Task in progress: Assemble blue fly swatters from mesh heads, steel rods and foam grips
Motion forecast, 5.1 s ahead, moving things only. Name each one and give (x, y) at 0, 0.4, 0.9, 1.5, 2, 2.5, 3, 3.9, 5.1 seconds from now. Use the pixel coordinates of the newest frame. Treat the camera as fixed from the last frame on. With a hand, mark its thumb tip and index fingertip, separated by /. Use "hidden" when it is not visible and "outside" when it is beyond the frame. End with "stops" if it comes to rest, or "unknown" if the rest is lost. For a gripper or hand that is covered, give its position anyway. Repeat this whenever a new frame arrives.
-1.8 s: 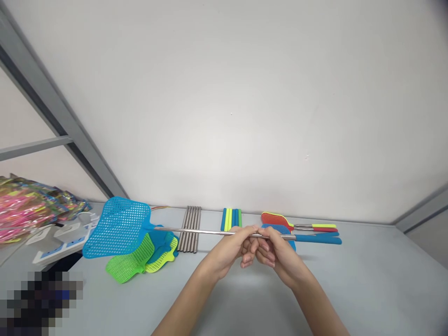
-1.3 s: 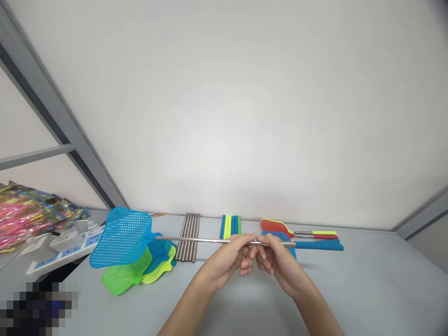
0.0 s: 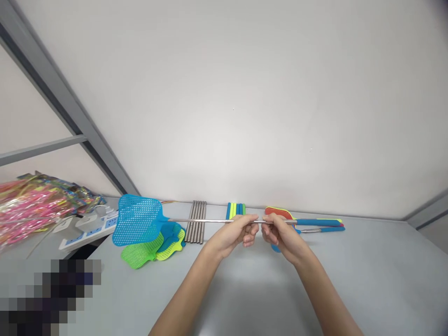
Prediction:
blue telescopic fly swatter: (225, 221) (238, 225) (234, 250) (237, 252) (233, 254) (223, 251) (224, 252) (230, 252) (211, 252)
left hand: (259, 217)/(258, 235) (264, 222)/(260, 241) (260, 245)/(255, 263) (260, 247)/(255, 265) (258, 253)/(247, 266) (248, 250)/(235, 259) (246, 250)/(234, 259) (247, 249)/(234, 259) (252, 251)/(243, 266)
right hand: (266, 218)/(271, 237) (270, 223)/(276, 241) (266, 247)/(268, 261) (266, 249)/(268, 264) (264, 255)/(267, 273) (266, 252)/(272, 271) (270, 252)/(276, 270) (273, 250)/(279, 270) (261, 250)/(272, 273)

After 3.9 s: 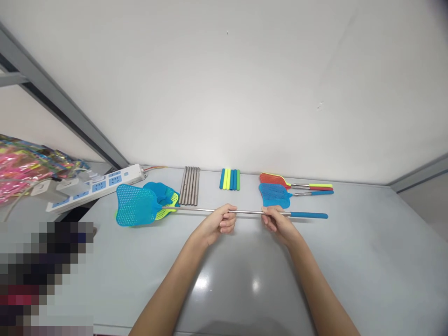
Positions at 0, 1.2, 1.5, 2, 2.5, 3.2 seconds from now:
blue telescopic fly swatter: (220, 211) (199, 211) (199, 211) (201, 211) (200, 211) (193, 214)
left hand: (236, 208)/(224, 216) (241, 209)/(232, 222) (242, 210)/(231, 222) (241, 209)/(232, 221) (240, 210)/(230, 222) (241, 210)/(232, 225)
right hand: (261, 208)/(266, 224) (250, 208)/(260, 226) (252, 209)/(262, 226) (254, 209)/(265, 226) stops

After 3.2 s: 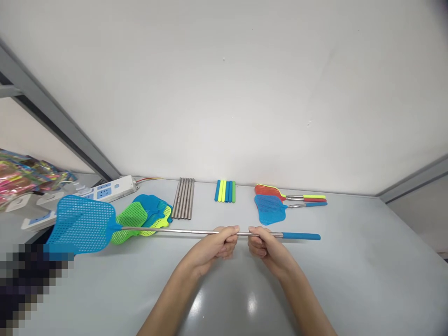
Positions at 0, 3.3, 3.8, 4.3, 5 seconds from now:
blue telescopic fly swatter: (186, 231) (205, 235) (206, 235) (216, 232) (188, 240)
right hand: (252, 227)/(264, 243) (264, 229)/(273, 243) (264, 229)/(274, 244) (263, 228)/(272, 244) (254, 233)/(262, 252)

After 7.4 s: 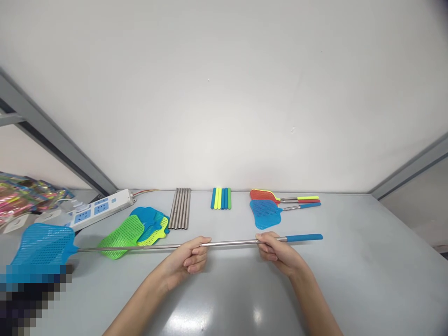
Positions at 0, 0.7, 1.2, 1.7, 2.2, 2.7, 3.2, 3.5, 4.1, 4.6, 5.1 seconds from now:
blue telescopic fly swatter: (165, 246) (155, 248) (148, 249) (160, 235) (157, 239) (154, 240) (154, 240) (154, 241) (184, 241) (218, 232) (257, 234)
left hand: (210, 239)/(194, 254) (231, 235)/(226, 259) (236, 237)/(241, 261) (236, 232)/(229, 247) (225, 233)/(215, 249) (219, 234)/(209, 250) (218, 234)/(209, 250) (224, 234)/(215, 249) (249, 243)/(246, 265) (236, 227)/(232, 248) (204, 223)/(202, 242)
right hand: (258, 235)/(273, 251) (252, 234)/(262, 252) (246, 237)/(255, 256) (265, 231)/(278, 248) (269, 231)/(283, 246) (276, 231)/(290, 245) (278, 230)/(292, 244) (282, 229)/(294, 243) (254, 242)/(258, 266) (280, 232)/(288, 252) (304, 227)/(311, 243)

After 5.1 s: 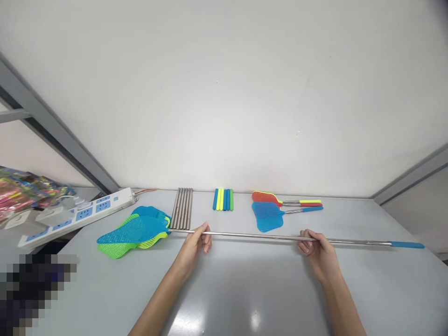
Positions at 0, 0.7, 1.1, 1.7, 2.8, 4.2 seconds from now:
blue telescopic fly swatter: (260, 237) (260, 245) (268, 253) (269, 259) (258, 259) (262, 257)
left hand: (208, 224)/(206, 244) (223, 236)/(221, 254) (230, 245)/(236, 262) (229, 255)/(232, 269) (231, 254)/(233, 277) (229, 252)/(234, 280)
right hand: (308, 231)/(314, 247) (275, 243)/(265, 238) (261, 247)/(249, 252) (253, 256)/(243, 260) (252, 255)/(244, 262) (247, 256)/(237, 261)

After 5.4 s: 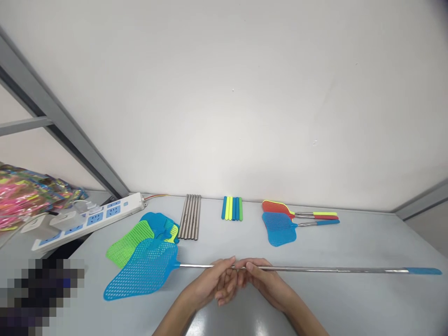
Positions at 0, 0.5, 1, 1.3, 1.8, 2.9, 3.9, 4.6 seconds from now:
blue telescopic fly swatter: (273, 268) (279, 266) (286, 267) (288, 267) (293, 266) (298, 275) (297, 271) (310, 270)
left hand: (234, 252)/(240, 287) (232, 251)/(228, 286) (231, 252)/(229, 282) (224, 249)/(231, 276) (229, 254)/(235, 288) (238, 261)/(247, 301) (243, 264)/(244, 310) (216, 248)/(225, 271)
right hand: (249, 264)/(238, 268) (257, 258)/(250, 272) (260, 252)/(245, 266) (262, 252)/(252, 280) (268, 251)/(260, 281) (263, 257)/(248, 293) (261, 257)/(258, 297) (267, 252)/(269, 283)

